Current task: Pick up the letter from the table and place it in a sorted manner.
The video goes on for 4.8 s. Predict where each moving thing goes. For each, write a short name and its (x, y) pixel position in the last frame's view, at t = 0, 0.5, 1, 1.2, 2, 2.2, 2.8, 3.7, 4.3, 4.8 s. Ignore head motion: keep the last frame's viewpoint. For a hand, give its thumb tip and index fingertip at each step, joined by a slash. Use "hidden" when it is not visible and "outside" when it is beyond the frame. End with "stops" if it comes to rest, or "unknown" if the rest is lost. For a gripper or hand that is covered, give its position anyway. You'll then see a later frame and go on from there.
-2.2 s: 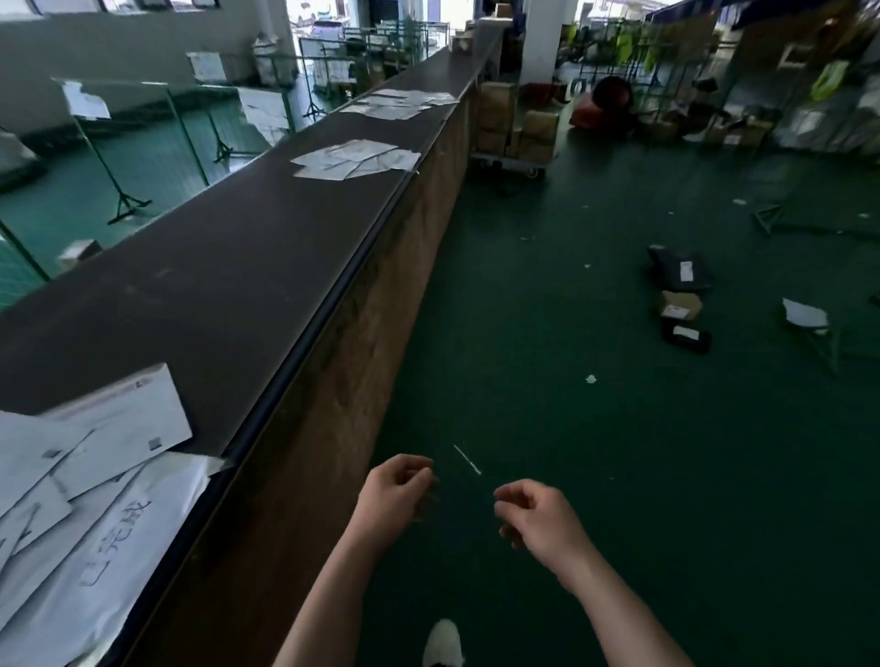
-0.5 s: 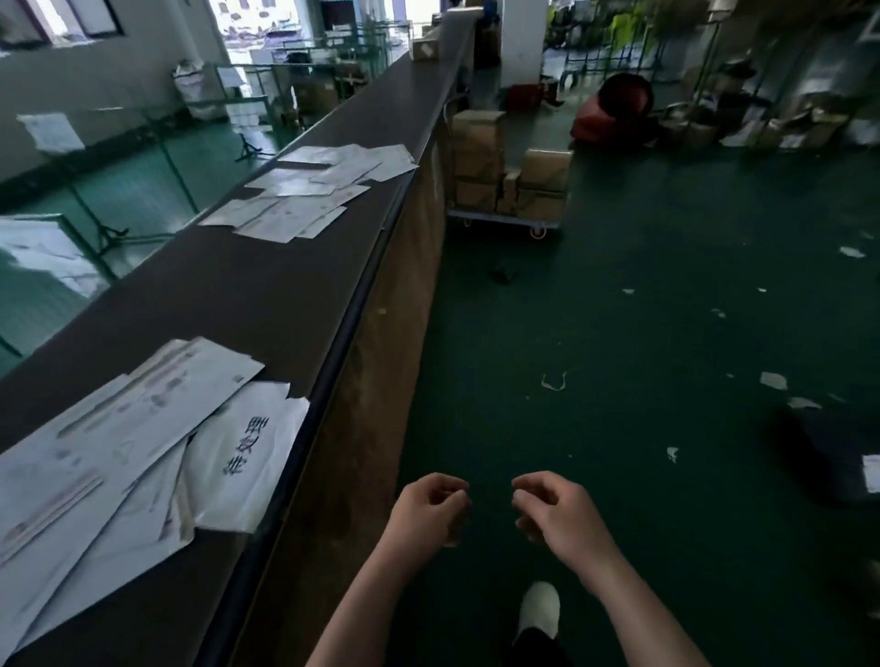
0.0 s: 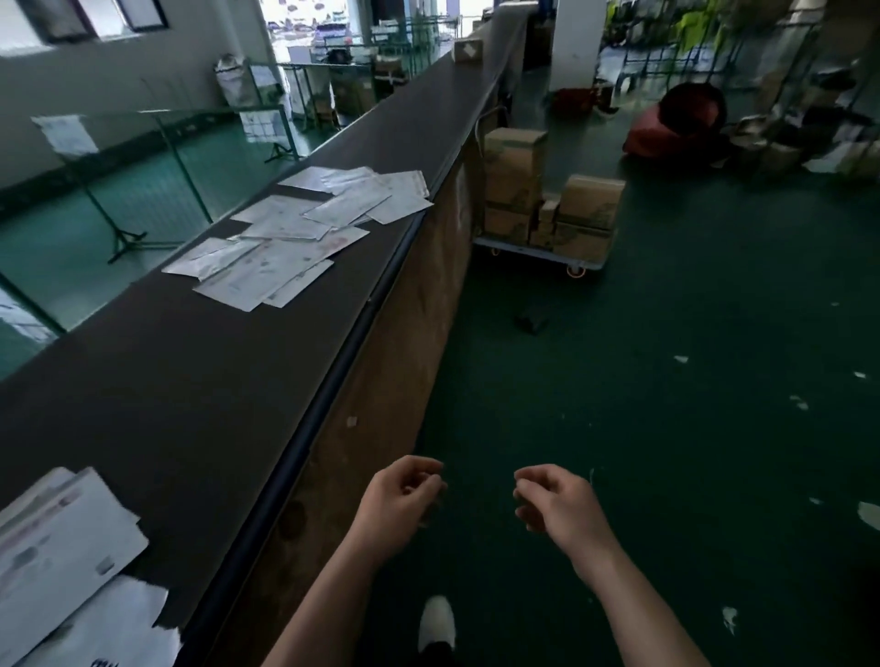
white envelope marked B with shipping form: (349, 205) (349, 205) (349, 205) (349, 205) (349, 205) (354, 203) (343, 207) (324, 294) (351, 294) (378, 281)
white envelope marked D with brown flap: (254, 272) (254, 272) (254, 272) (254, 272) (254, 272) (254, 272) (254, 272) (254, 272) (268, 274) (272, 277)
left hand: (437, 478)/(443, 467) (448, 252)/(450, 249) (459, 190)/(460, 189) (431, 194)/(431, 192) (376, 193)/(375, 190) (373, 190)/(372, 191) (377, 200)/(374, 203) (344, 279)/(335, 286) (368, 283)/(361, 287) (397, 265)/(390, 267)
right hand: (522, 484)/(514, 481) (496, 289)/(492, 289) (492, 208)/(490, 208) (464, 196)/(461, 195) (399, 188)/(401, 191) (382, 191)/(389, 192) (371, 194)/(368, 197) (312, 242)/(322, 244) (313, 260)/(313, 255) (315, 263)/(310, 253)

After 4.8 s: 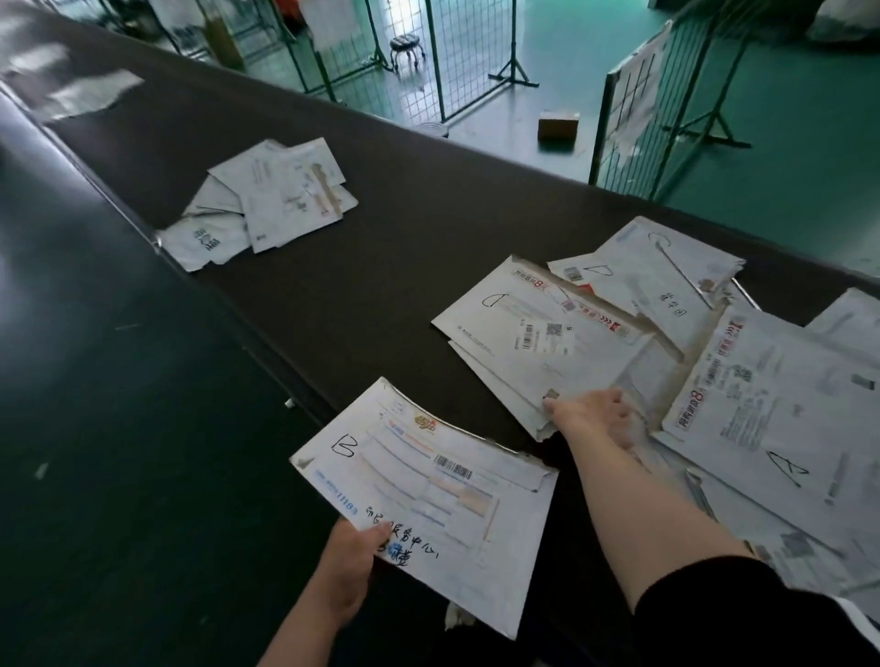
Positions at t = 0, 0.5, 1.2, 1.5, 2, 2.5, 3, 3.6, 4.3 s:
white envelope marked B with shipping form: (429, 498) (351, 507) (35, 554) (86, 493) (39, 370) (68, 298) (144, 208) (142, 199) (34, 197)
white envelope marked D with brown flap: (539, 337) (451, 320) outside outside outside outside (143, 139) (180, 80) (92, 118)
left hand: (388, 534)/(397, 516) (310, 556)/(317, 528) outside outside outside outside/(9, 244) (79, 177)/(96, 178) (86, 169)/(97, 168) outside
right hand: (543, 402)/(608, 407) (454, 396)/(466, 377) (91, 482)/(99, 461) (73, 428)/(91, 419) (36, 265)/(57, 251) (89, 201)/(100, 190) (188, 151)/(193, 147) (207, 114)/(220, 112) (52, 151)/(64, 162)

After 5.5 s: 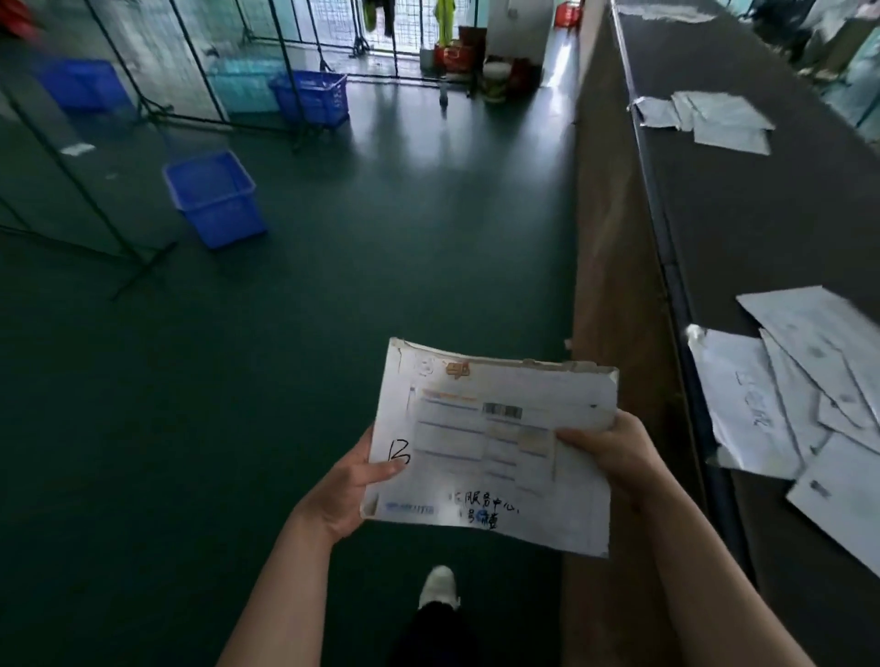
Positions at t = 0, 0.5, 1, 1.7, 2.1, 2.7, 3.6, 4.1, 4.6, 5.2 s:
white envelope marked B with shipping form: (492, 447) (583, 185) (594, 78) (601, 38) (637, 22) (731, 36) (709, 44) hidden hidden hidden
left hand: (407, 468)/(413, 419) (503, 236)/(506, 221) (527, 136)/(525, 144) (561, 86)/(564, 86) (599, 65)/(602, 65) (678, 63)/(687, 61) (618, 110)/(624, 118) (578, 170)/(577, 179) (612, 298)/(605, 304) outside
right hand: (557, 429)/(562, 411) (624, 239)/(627, 234) (621, 114)/(617, 125) (629, 102)/(629, 104) (659, 89)/(657, 91) (731, 81)/(734, 82) (591, 113)/(591, 119) (536, 175)/(538, 180) (526, 284)/(528, 288) outside

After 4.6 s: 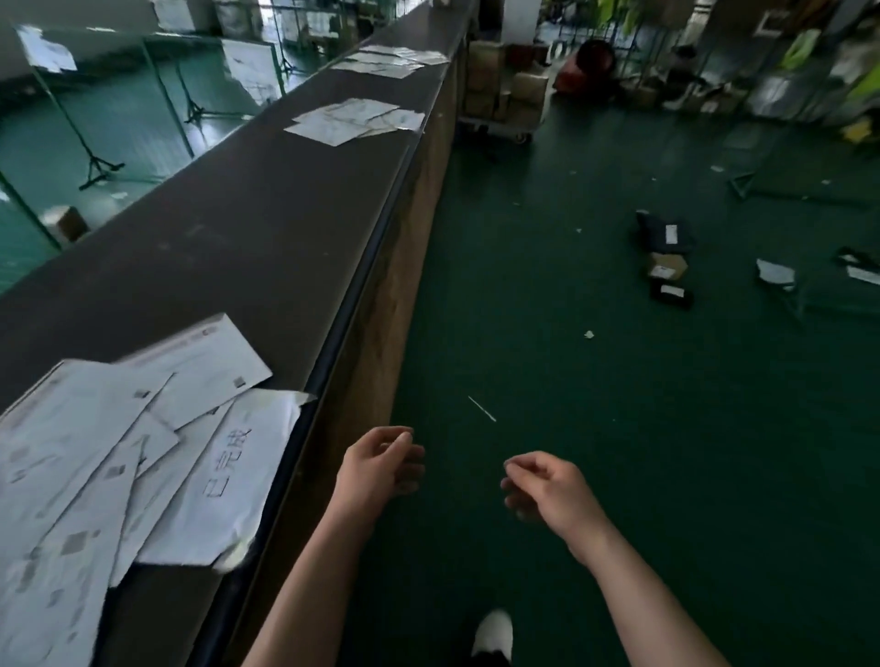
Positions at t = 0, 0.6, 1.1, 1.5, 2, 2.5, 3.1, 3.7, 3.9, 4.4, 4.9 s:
left hand: (407, 436)/(413, 437) (497, 202)/(498, 199) (469, 123)/(468, 120) (502, 115)/(501, 115) (483, 80)/(483, 78) (475, 51)/(475, 51) (462, 42)/(462, 43) (431, 38)/(430, 37) (425, 47)/(424, 46) (425, 52)/(418, 56) (433, 48)/(423, 56)
right hand: (511, 468)/(505, 471) (547, 235)/(543, 239) (506, 148)/(503, 150) (520, 129)/(518, 131) (503, 91)/(501, 92) (490, 63)/(488, 65) (470, 42)/(469, 43) (446, 38)/(445, 39) (440, 43)/(439, 44) (434, 51)/(433, 53) (431, 43)/(430, 43)

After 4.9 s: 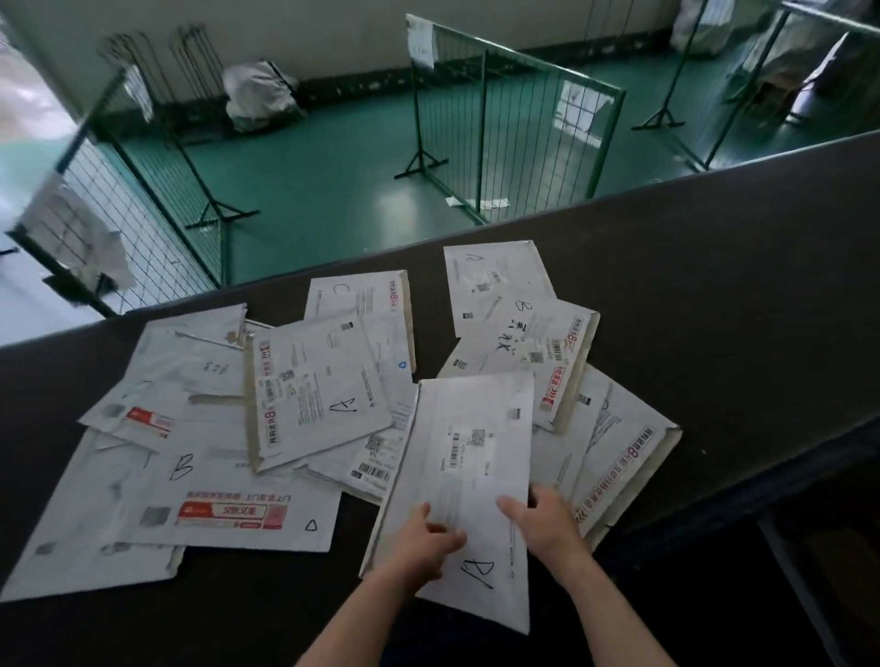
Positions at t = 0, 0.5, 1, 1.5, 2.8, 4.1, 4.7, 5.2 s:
white envelope marked A: (461, 488) (466, 470) (416, 503) (477, 548) (460, 531) (458, 596) (375, 661) outside
white envelope marked B with large handwriting: (529, 351) (529, 351) (529, 351) (532, 351) (552, 411) (506, 518) (449, 550) (305, 622)
left hand: (466, 532)/(428, 500) (403, 563)/(364, 545) (392, 595)/(387, 572) (455, 638)/(446, 611) (461, 605)/(452, 585) (484, 607)/(468, 595) outside/(398, 660) outside
right hand: (502, 497)/(499, 493) (494, 493)/(488, 483) (506, 482)/(499, 474) (543, 432)/(545, 410) (590, 437)/(622, 402) (535, 501)/(531, 433) (470, 550)/(487, 495) (301, 632)/(349, 559)

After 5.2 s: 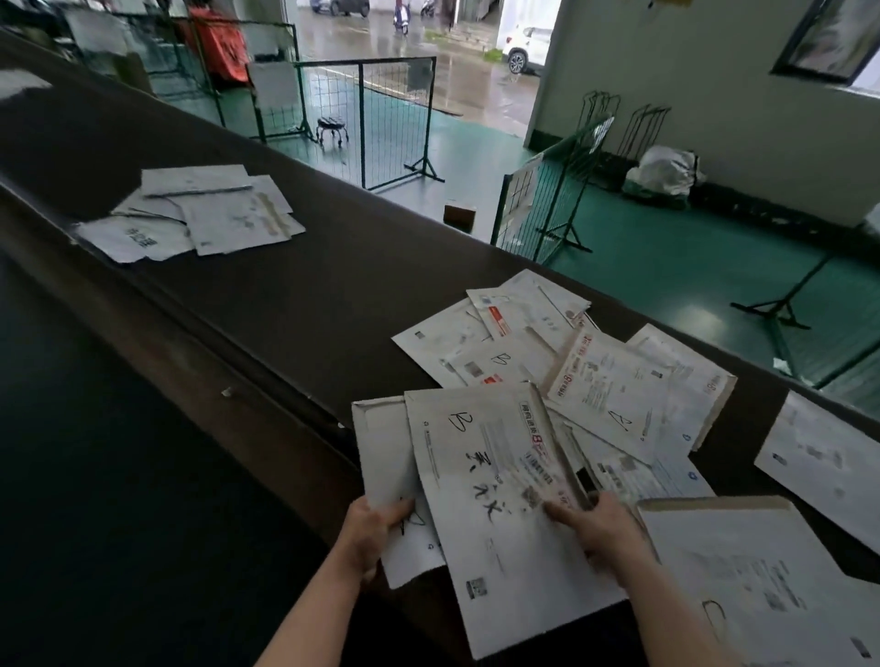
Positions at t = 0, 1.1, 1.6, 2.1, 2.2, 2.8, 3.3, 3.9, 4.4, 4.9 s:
white envelope marked A: (392, 481) (375, 395) (387, 386) (403, 371) (402, 373) (372, 396) (350, 422) (149, 473) outside outside
white envelope marked B with large handwriting: (506, 509) (449, 364) (462, 365) (480, 358) (480, 358) (465, 407) (452, 417) (254, 395) outside outside
white envelope marked D with red stripe: (516, 312) (520, 311) (516, 317) (495, 284) (494, 260) (425, 316) (375, 338) (141, 351) outside outside
left hand: (412, 505)/(415, 496) (370, 399)/(372, 400) (376, 382)/(355, 366) (408, 364)/(395, 360) (405, 368)/(394, 361) (385, 377)/(367, 374) (359, 382)/(351, 388) (135, 397)/(138, 407) outside outside
right hand: (541, 506)/(581, 506) (530, 324)/(546, 331) (531, 323)/(578, 315) (522, 285)/(537, 286) (517, 260)/(532, 259) (454, 306)/(452, 303) (425, 322)/(421, 333) (214, 334)/(219, 331) (10, 331)/(76, 316) outside/(8, 264)

